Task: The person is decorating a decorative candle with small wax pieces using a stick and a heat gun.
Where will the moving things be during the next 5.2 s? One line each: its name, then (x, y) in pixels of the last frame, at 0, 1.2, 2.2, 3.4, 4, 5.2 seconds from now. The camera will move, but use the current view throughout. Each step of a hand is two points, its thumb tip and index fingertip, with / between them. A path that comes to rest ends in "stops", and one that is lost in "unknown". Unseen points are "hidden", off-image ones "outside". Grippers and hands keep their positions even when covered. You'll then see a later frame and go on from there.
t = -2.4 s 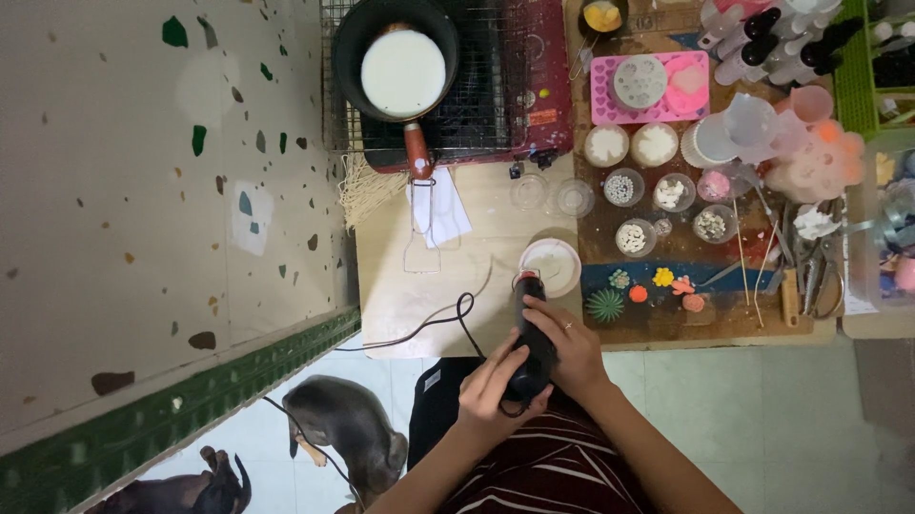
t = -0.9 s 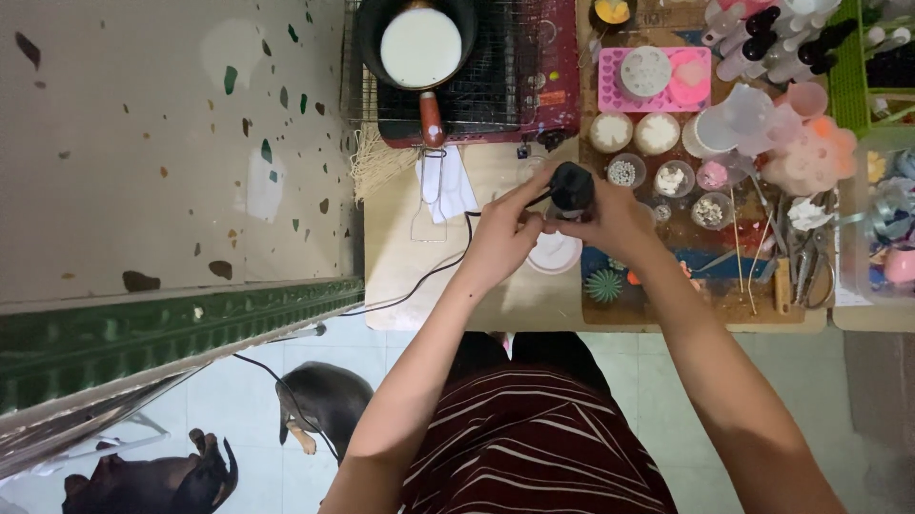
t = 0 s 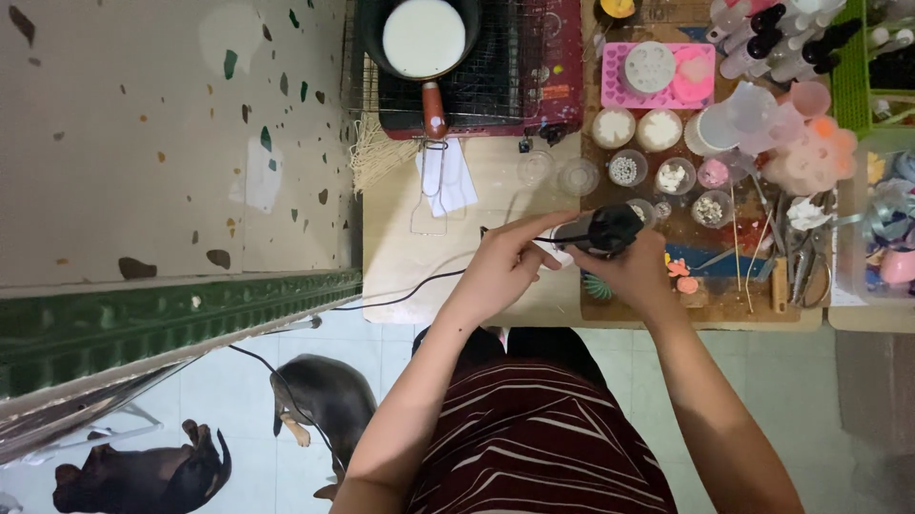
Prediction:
black corded heat gun: (598, 233) (580, 228) (615, 283) (621, 232) (623, 245) (616, 217)
left hand: (531, 257)/(576, 211) (518, 252)/(556, 213) (546, 257)/(525, 251) (546, 195)/(544, 195) stops
right hand: (571, 252)/(582, 221) (555, 250)/(569, 224) (585, 289)/(614, 260) (589, 239)/(614, 213) (592, 254)/(616, 228) (585, 229)/(600, 205)

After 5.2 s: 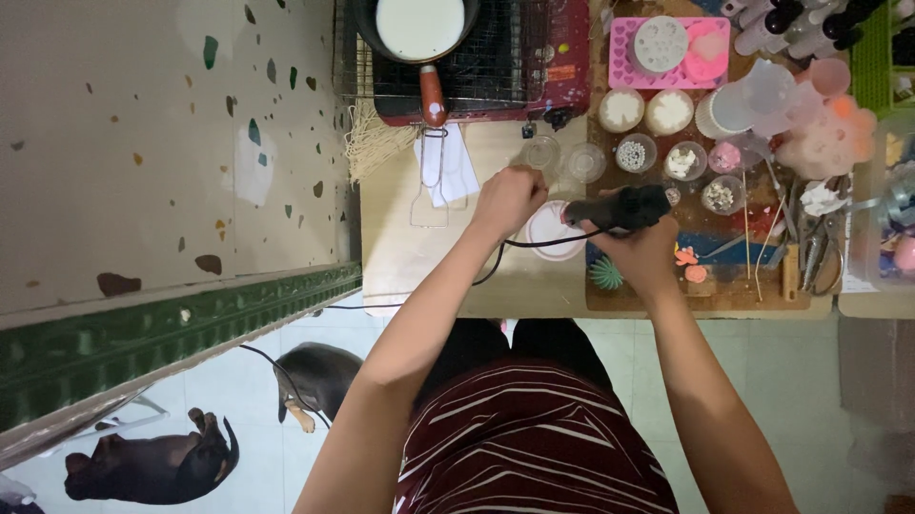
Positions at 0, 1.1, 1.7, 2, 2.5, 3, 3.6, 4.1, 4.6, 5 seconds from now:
black corded heat gun: (618, 210) (615, 207) (627, 218) (622, 218) (623, 234) (612, 281) (590, 281) (580, 281) (579, 274) (579, 271)
right hand: (586, 222)/(601, 197) (581, 220)/(598, 197) (592, 231)/(609, 209) (587, 229)/(608, 206) (588, 242)/(610, 219) (582, 284)/(600, 253) (560, 281)/(591, 253) (551, 282)/(586, 258) (551, 274)/(587, 252) (554, 273)/(586, 247)

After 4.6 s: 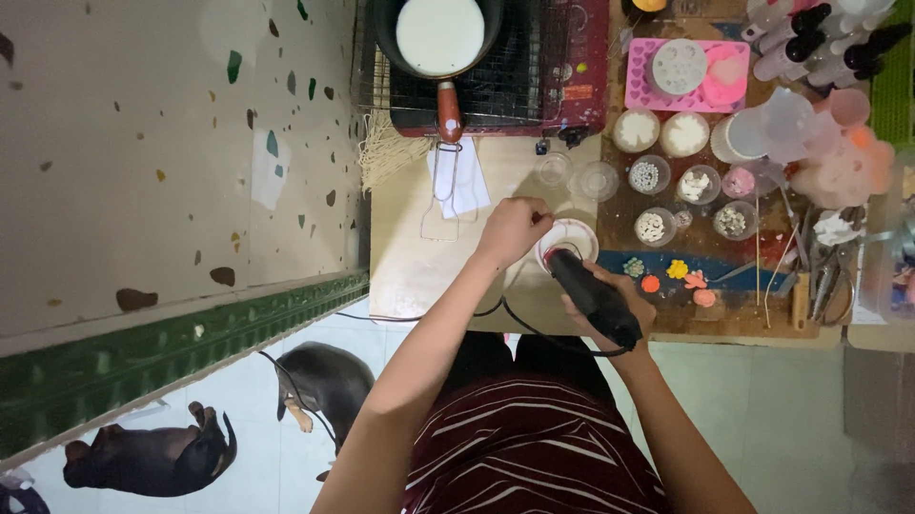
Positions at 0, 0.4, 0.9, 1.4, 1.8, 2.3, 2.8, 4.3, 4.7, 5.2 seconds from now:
black corded heat gun: (592, 297) (592, 294) (590, 299) (593, 288) (602, 252) (599, 252) (592, 255) (594, 258) (596, 256) (606, 239)
left hand: (549, 220)/(546, 218) (551, 220)/(549, 219) (550, 218)/(549, 216) (550, 220)/(547, 218) (545, 215)/(541, 217) (577, 263)/(573, 253) (579, 277)/(579, 264) (581, 271)/(579, 270) (583, 267)/(581, 265) (593, 251)/(593, 249)
right hand: (563, 295)/(601, 275) (566, 295)/(601, 270) (563, 299)/(593, 276) (566, 293)/(604, 265) (574, 264)/(602, 236) (572, 268)/(600, 234) (563, 267)/(585, 240) (563, 274)/(584, 237) (567, 270)/(589, 230) (576, 255)/(598, 220)

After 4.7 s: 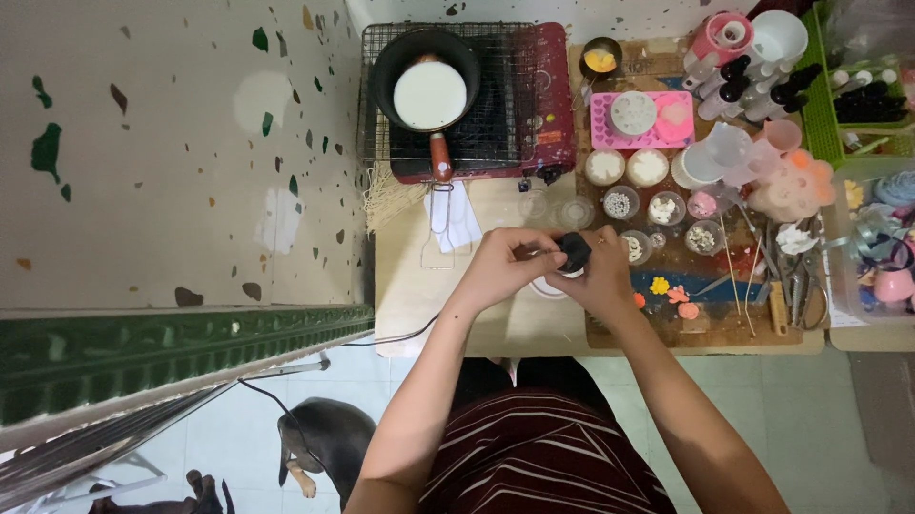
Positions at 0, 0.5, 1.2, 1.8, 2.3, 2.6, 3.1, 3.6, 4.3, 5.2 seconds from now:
black corded heat gun: (570, 256) (577, 241) (587, 243) (586, 242) (573, 245) (572, 246) (581, 242) (587, 235) (609, 237) (626, 257)
left hand: (559, 259)/(558, 260) (565, 245)/(566, 246) (574, 243)/(573, 246) (569, 242)/(572, 243) (557, 248)/(561, 247) (556, 249)/(557, 249) (561, 247)/(563, 244) (571, 240)/(572, 236) (596, 239)/(596, 237) (615, 257)/(613, 257)
right hand: (550, 276)/(563, 240) (555, 262)/(569, 230) (564, 266)/(584, 231) (559, 266)/(574, 233) (548, 267)/(559, 236) (546, 270)/(560, 237) (551, 270)/(573, 229) (557, 267)/(575, 220) (573, 260)/(595, 225) (584, 276)/(608, 237)

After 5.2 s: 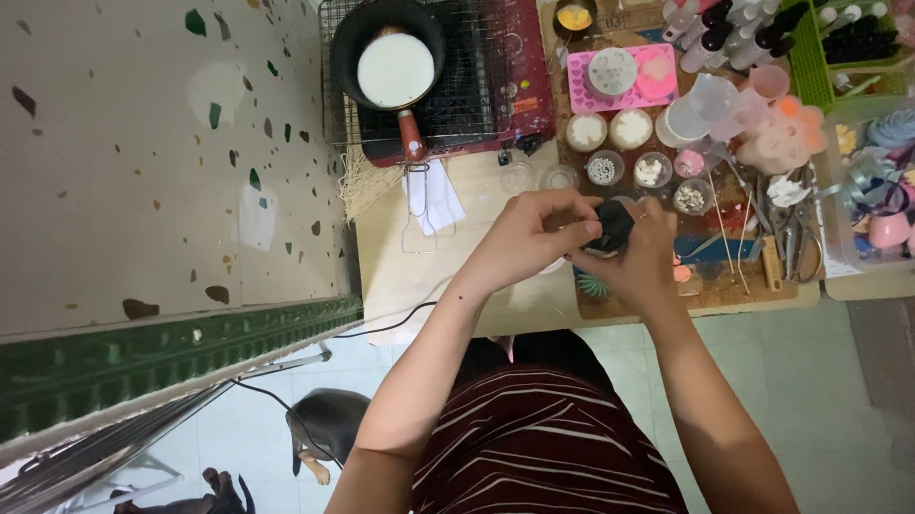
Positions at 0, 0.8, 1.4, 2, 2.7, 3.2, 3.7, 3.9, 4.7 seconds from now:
black corded heat gun: (609, 228) (598, 242) (594, 241) (590, 246) (580, 254) (560, 248) (549, 229) stops
left hand: (595, 230)/(593, 230) (584, 241)/(584, 238) (581, 239)/(582, 238) (581, 241)/(579, 239) (572, 247)/(569, 246) (549, 246)/(549, 243) (535, 226)/(538, 221) stops
right hand: (569, 250)/(592, 208) (564, 264)/(587, 221) (563, 266)/(582, 226) (560, 267)/(584, 224) (551, 271)/(573, 233) (532, 269)/(554, 241) (519, 251)/(539, 223) (518, 251)/(542, 221) (527, 251)/(544, 221)

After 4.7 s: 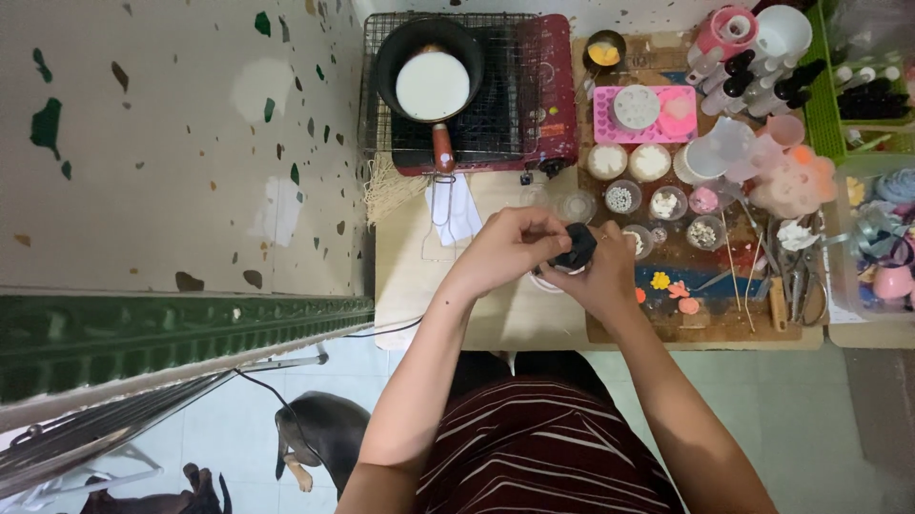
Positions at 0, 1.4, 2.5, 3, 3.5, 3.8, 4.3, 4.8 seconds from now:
black corded heat gun: (573, 248) (574, 242) (569, 244) (567, 240) (564, 242) (564, 242) (565, 225) (571, 224)
left hand: (564, 244)/(565, 244) (565, 238)/(567, 235) (560, 238)/(561, 236) (555, 232)/(558, 232) (551, 231)/(552, 231) (550, 231)/(553, 231) (553, 215)/(554, 216) (558, 211)/(552, 218)
right hand: (545, 269)/(565, 241) (545, 263)/(566, 231) (539, 268)/(557, 235) (540, 265)/(559, 226) (539, 270)/(560, 228) (539, 271)/(554, 232) (540, 252)/(560, 216) (546, 252)/(564, 204)

